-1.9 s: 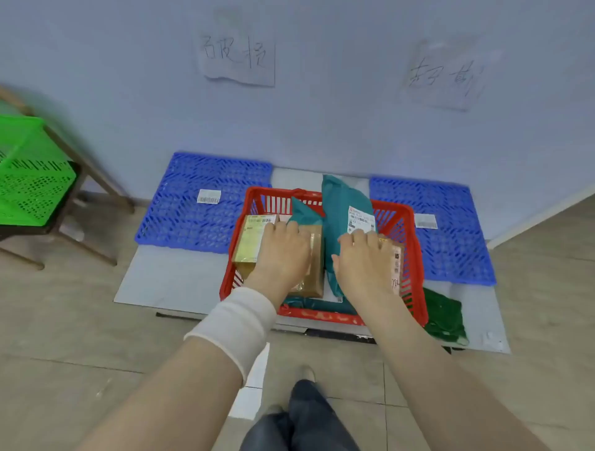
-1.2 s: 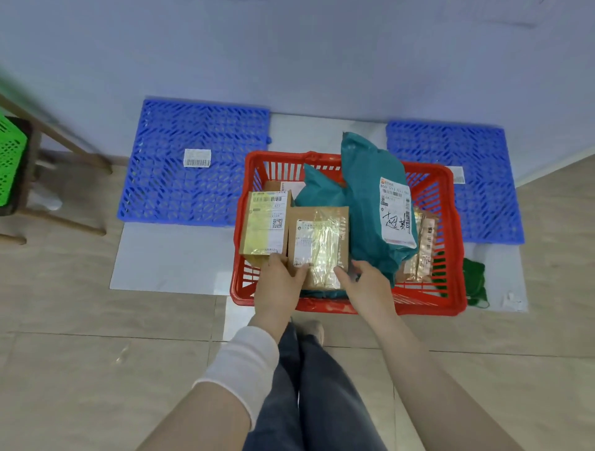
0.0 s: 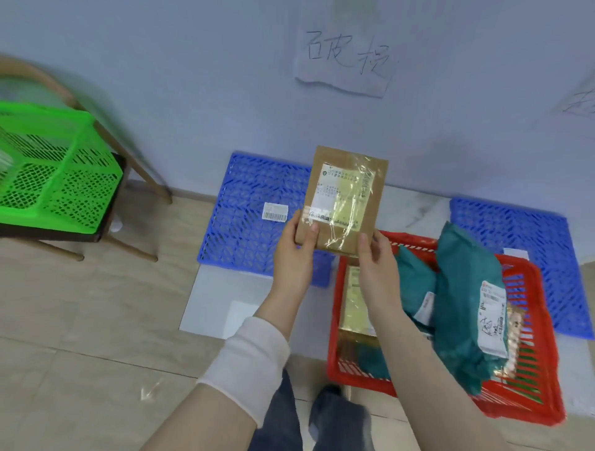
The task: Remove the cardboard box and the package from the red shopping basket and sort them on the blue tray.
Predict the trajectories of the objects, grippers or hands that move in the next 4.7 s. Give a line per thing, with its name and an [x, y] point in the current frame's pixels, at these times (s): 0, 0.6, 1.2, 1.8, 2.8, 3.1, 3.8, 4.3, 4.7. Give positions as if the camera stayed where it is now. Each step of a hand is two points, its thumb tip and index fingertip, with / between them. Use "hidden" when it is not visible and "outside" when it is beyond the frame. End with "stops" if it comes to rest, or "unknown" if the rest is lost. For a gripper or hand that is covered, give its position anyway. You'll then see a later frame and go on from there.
brown cardboard box with square yellow-white label: [342, 202] [267, 180] [245, 156] stops
small cardboard box with large yellow QR label: [358, 305] [358, 305] [358, 305] [358, 305] [358, 305] [366, 300] [387, 299] [338, 193] [284, 168]
left hand: [316, 222]/[306, 211] [238, 190]/[241, 186] [223, 166]/[229, 164] [232, 166]/[226, 153] [354, 288]/[350, 271] [352, 316]/[343, 301] [378, 317]/[366, 301] [322, 211]/[313, 201] [270, 179]/[264, 175]
right hand: [363, 233]/[363, 222] [280, 200]/[281, 196] [252, 169]/[256, 169] [256, 174]/[270, 165] [383, 300]/[406, 283] [380, 322]/[394, 306] [408, 319]/[404, 307] [356, 213]/[356, 203] [292, 185]/[296, 181]

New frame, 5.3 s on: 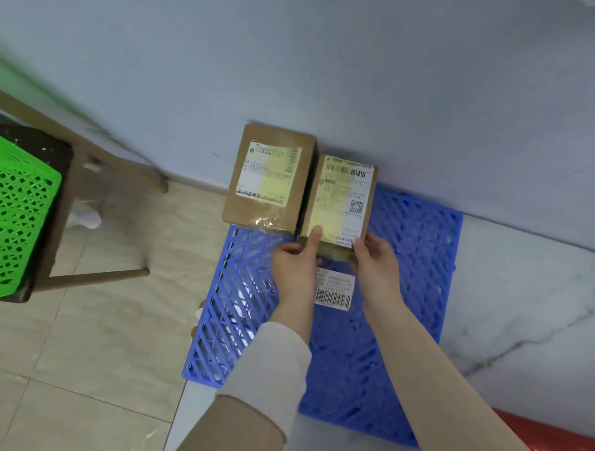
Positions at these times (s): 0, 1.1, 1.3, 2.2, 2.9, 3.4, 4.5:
left hand: [318, 226]/[306, 247] outside outside outside unknown
right hand: [356, 239]/[358, 231] outside outside outside unknown

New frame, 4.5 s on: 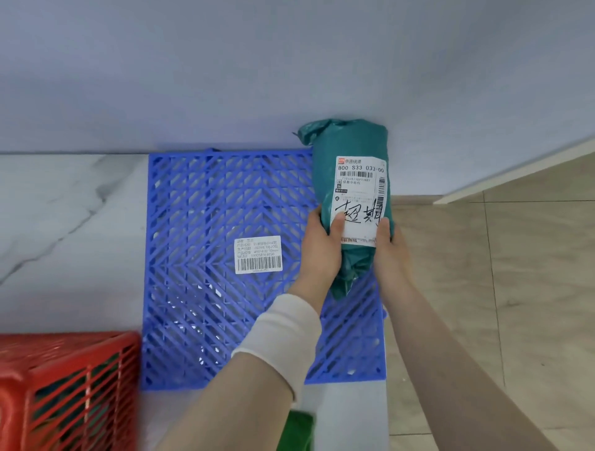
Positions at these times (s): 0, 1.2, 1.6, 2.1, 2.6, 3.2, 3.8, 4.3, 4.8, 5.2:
left hand: [339, 212]/[329, 207] outside outside outside unknown
right hand: [384, 217]/[374, 214] outside outside outside outside outside outside outside outside outside

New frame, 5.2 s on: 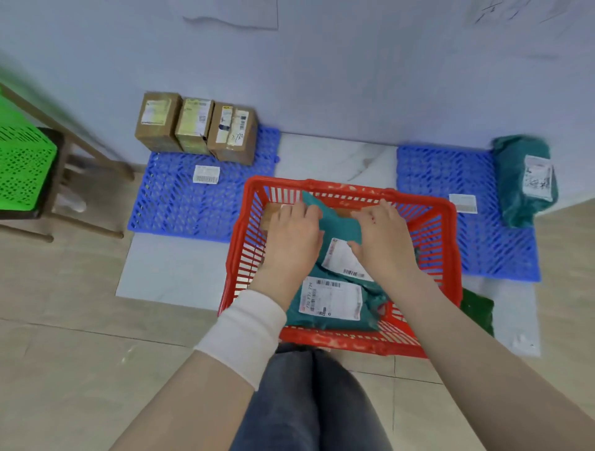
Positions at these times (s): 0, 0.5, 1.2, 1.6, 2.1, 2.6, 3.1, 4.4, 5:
long teal mailer with white label: [342, 246] [350, 250] [348, 250] [381, 234] [516, 165] [509, 197] [487, 231] [494, 242] [494, 242]
left hand: [321, 225]/[316, 208] [360, 259]/[353, 246] [350, 243]/[330, 229] [408, 242]/[389, 187] [535, 158]/[522, 162] [519, 194]/[499, 193] [471, 218]/[465, 220] [509, 226]/[496, 218] [348, 238]/[336, 228]
right hand: [348, 241]/[353, 209] [387, 272]/[400, 234] [370, 263]/[372, 249] [410, 238]/[409, 210] [562, 178]/[577, 149] [538, 195]/[545, 180] [523, 217]/[520, 202] [525, 222]/[527, 210] [381, 238]/[390, 225]

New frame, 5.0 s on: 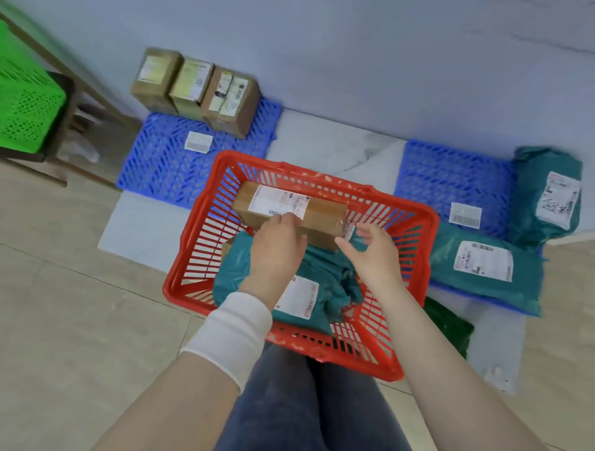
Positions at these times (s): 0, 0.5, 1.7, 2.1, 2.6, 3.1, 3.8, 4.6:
long cardboard box with white label: [291, 213] [293, 215] [242, 189] [152, 109] [138, 155] [151, 149] [140, 141] [140, 141]
left hand: [302, 231]/[294, 219] [259, 206]/[237, 199] [192, 184]/[215, 162] [99, 108]/[124, 109] [114, 152]/[122, 150] [122, 149]/[127, 143] [144, 140]/[152, 125] [283, 259]/[289, 241]
right hand: [336, 237]/[354, 225] [326, 213]/[342, 223] [279, 135]/[325, 127] [128, 116]/[162, 99] [124, 151]/[139, 143] [134, 155]/[153, 149] [153, 150]/[167, 137] [295, 263]/[313, 238]

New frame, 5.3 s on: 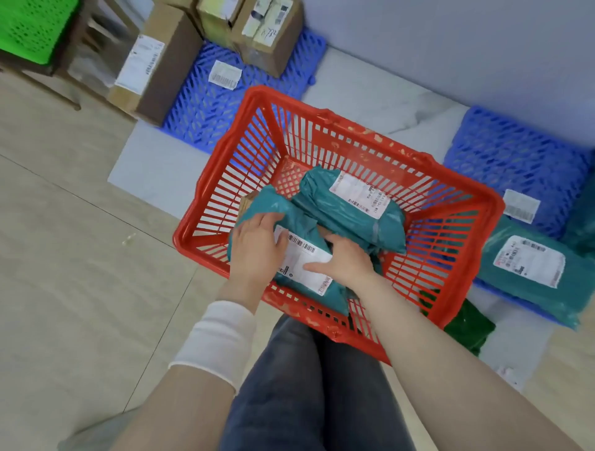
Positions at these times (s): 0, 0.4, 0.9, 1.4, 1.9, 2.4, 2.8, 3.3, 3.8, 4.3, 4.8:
short teal mailer with white label: [293, 256] [369, 208] outside [584, 181] [588, 179] [580, 181] stops
plain taped cardboard box: [245, 205] [245, 205] [245, 205] [245, 205] [245, 205] [245, 205] [245, 205] [245, 205] [281, 236] [275, 223] [273, 198]
left hand: [281, 226]/[279, 208] [345, 204]/[282, 177] outside/[573, 177] [575, 185]/[554, 178] [570, 190]/[548, 175] [516, 225]/[514, 201] [335, 247]/[332, 224] [280, 233]/[279, 206] [284, 234]/[296, 201] [281, 234]/[302, 191] [278, 221]/[292, 162]
right hand: [301, 265]/[320, 229] [378, 224]/[386, 223] outside outside outside [541, 231]/[558, 208] [351, 264]/[378, 237] [298, 243]/[338, 223] [288, 237]/[321, 211] [288, 247]/[323, 207] [329, 205]/[369, 183]

